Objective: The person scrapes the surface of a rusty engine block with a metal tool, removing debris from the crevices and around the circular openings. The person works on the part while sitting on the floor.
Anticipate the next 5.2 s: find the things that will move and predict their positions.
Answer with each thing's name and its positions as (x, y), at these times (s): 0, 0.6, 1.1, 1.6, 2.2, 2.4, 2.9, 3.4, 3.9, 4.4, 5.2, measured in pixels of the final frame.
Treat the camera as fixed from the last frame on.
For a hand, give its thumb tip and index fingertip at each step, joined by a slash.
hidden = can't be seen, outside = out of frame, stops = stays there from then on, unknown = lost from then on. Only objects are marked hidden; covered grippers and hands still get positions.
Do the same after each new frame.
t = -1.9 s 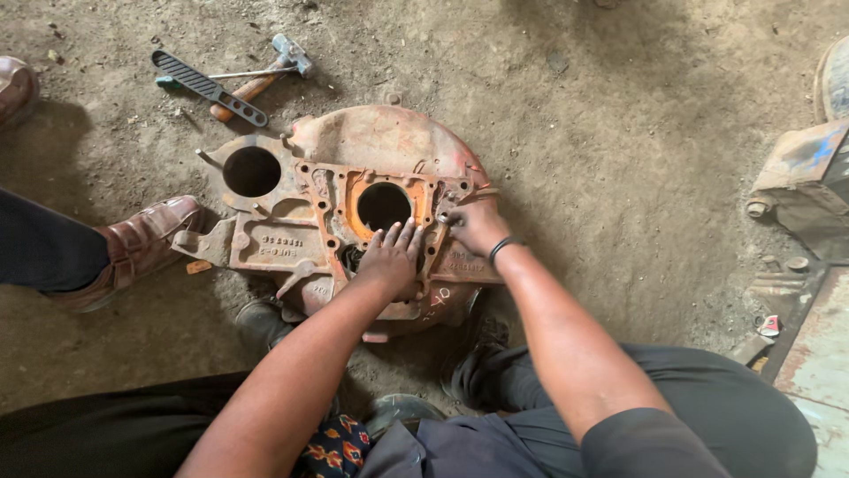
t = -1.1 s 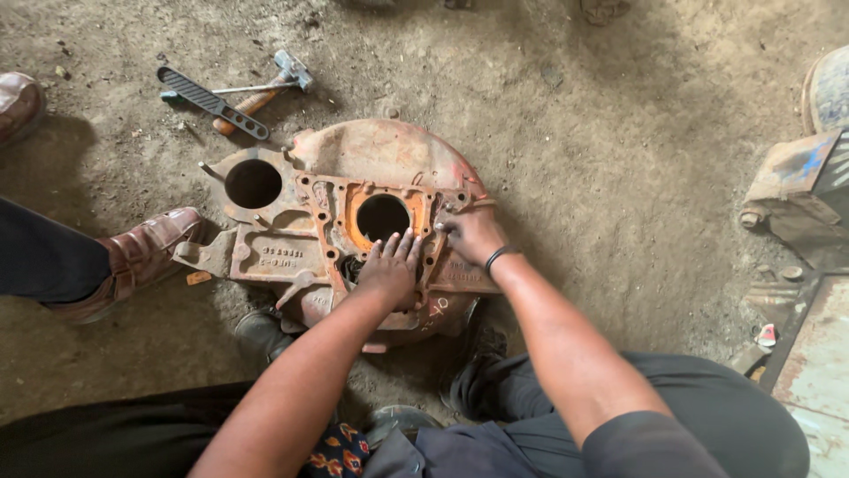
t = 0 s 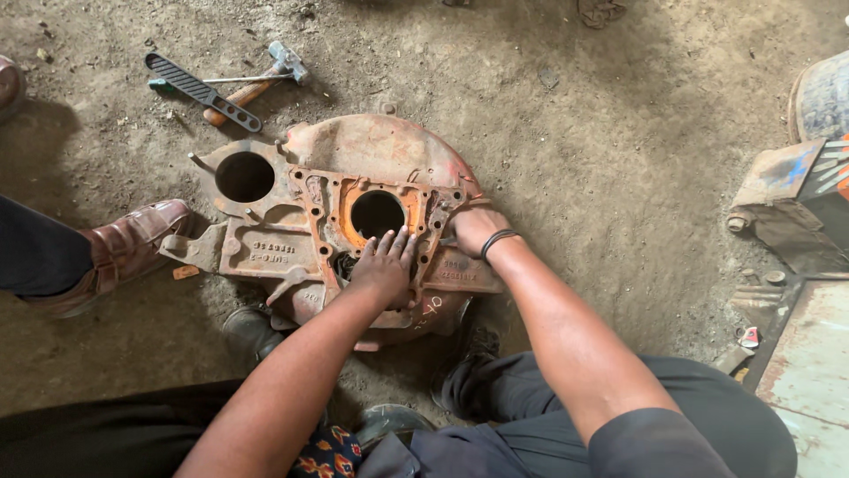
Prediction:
right hand: (459, 235)/(455, 233) (436, 232)/(437, 222) (450, 226)/(455, 223) (443, 234)/(450, 227) (450, 232)/(449, 225) (443, 242)/(443, 239) (449, 239)/(447, 236) (443, 240)/(447, 235) (445, 236)/(444, 231) (449, 233)/(461, 229) (446, 239)/(449, 241)

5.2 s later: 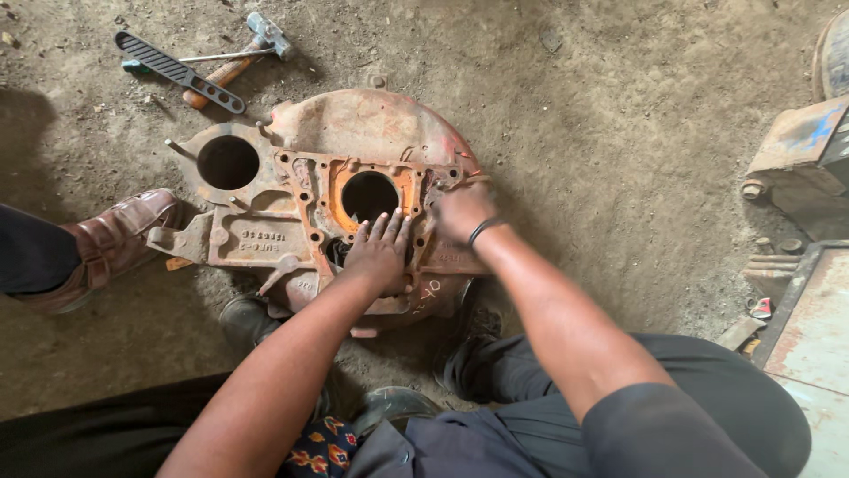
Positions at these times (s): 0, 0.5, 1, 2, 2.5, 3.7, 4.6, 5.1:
flat metal scraper blade: hidden hidden hidden (432, 182) (454, 204) (443, 229) (449, 231) (445, 243)
left hand: (414, 281)/(405, 217) (415, 283)/(407, 215) (414, 280)/(407, 214) (407, 200)/(408, 201) (403, 232)/(390, 218) (408, 286)/(380, 206) stops
right hand: (443, 219)/(447, 221) (448, 222)/(447, 215) (439, 216)/(435, 218) (459, 165)/(471, 170) (430, 219)/(436, 224) (422, 239)/(427, 236) (430, 233)/(433, 229) (426, 243)/(429, 240)

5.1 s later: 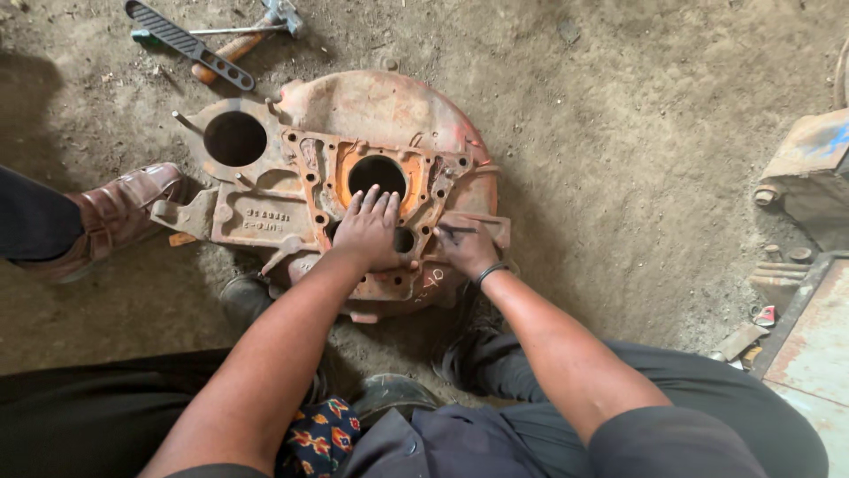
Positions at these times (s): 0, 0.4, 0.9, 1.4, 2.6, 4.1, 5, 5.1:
flat metal scraper blade: (455, 230) (462, 218) (470, 201) (467, 207) (453, 217) (448, 223) (451, 223) (448, 233)
right hand: (437, 229)/(439, 226) (441, 217)/(445, 215) (448, 201)/(451, 204) (445, 210)/(449, 207) (427, 223)/(433, 218) (426, 225)/(428, 223) (429, 225)/(433, 221) (427, 233)/(432, 233)

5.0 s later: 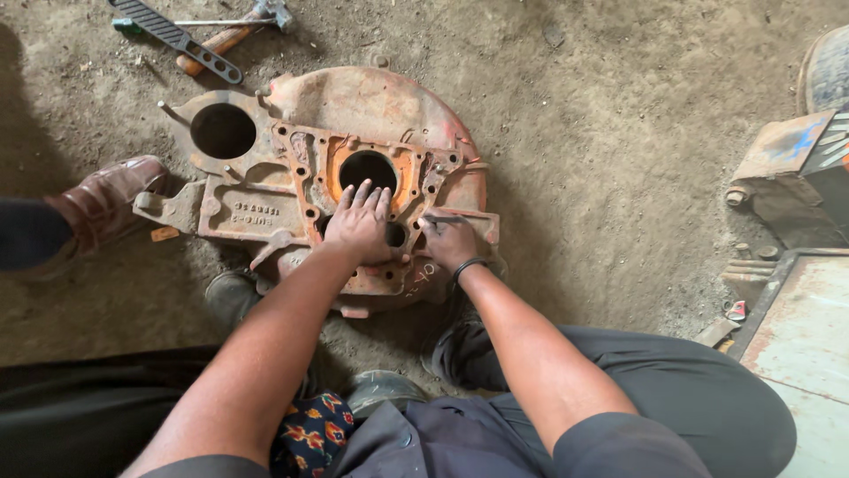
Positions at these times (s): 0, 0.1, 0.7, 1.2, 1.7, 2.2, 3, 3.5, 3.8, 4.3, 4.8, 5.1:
flat metal scraper blade: (443, 219) (440, 228) (437, 236) (434, 238) (429, 232) (441, 239) (459, 215) stops
left hand: (408, 262)/(383, 184) (409, 259)/(384, 182) (392, 265)/(391, 186) (391, 263)/(390, 184) (391, 257)/(392, 183) (389, 249)/(391, 182) (388, 268)/(402, 251) (396, 273)/(405, 257) (399, 248)/(409, 236) (402, 220)/(408, 219) (419, 256)/(407, 261) (417, 260)/(407, 259)
right hand: (421, 221)/(425, 217) (419, 228)/(424, 229) (415, 241)/(418, 238) (416, 244)/(417, 242) (413, 253)/(420, 256) (414, 251)/(415, 261) (428, 219)/(426, 230) stops

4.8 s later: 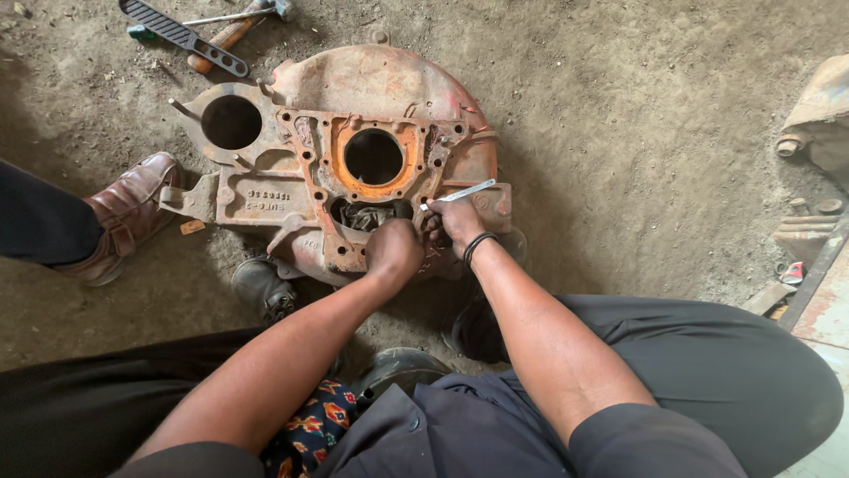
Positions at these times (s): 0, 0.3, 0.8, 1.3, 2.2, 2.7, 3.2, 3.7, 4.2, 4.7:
flat metal scraper blade: (462, 194) (462, 192) (450, 197) (401, 208) (416, 226) (409, 246) stops
left hand: (425, 235)/(414, 241) (423, 239)/(413, 240) (408, 217)/(410, 208) (392, 242)/(391, 232) (372, 222)/(370, 211) (352, 234)/(341, 163) (349, 230)/(337, 164) (346, 250)/(334, 166) (347, 245)/(340, 169) (345, 242)/(341, 172)
right hand: (429, 200)/(428, 214) (430, 200)/(429, 214) (419, 214)/(417, 221) (406, 213)/(411, 198) (419, 232)/(419, 229) (419, 243)/(421, 243) (402, 249)/(405, 252) (420, 250)/(426, 253) (397, 248)/(403, 250) (420, 249)/(424, 248)

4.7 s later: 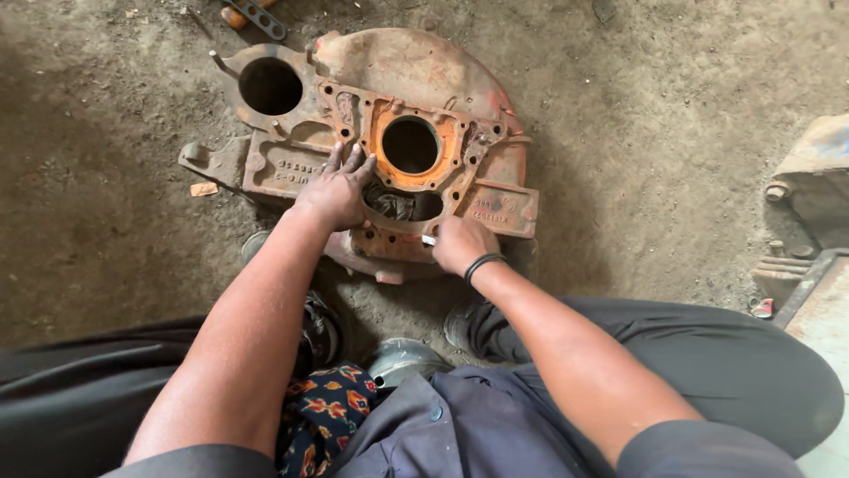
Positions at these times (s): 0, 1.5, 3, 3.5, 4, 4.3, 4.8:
flat metal scraper blade: (430, 240) (413, 242) (410, 243) (422, 239) (413, 241) (399, 242) (418, 240)
right hand: (441, 242)/(443, 242) (424, 246)/(426, 245) (426, 251)/(415, 243) (431, 243)/(431, 242) (422, 246)/(426, 242) (416, 249)/(413, 244) (424, 244)/(428, 246)

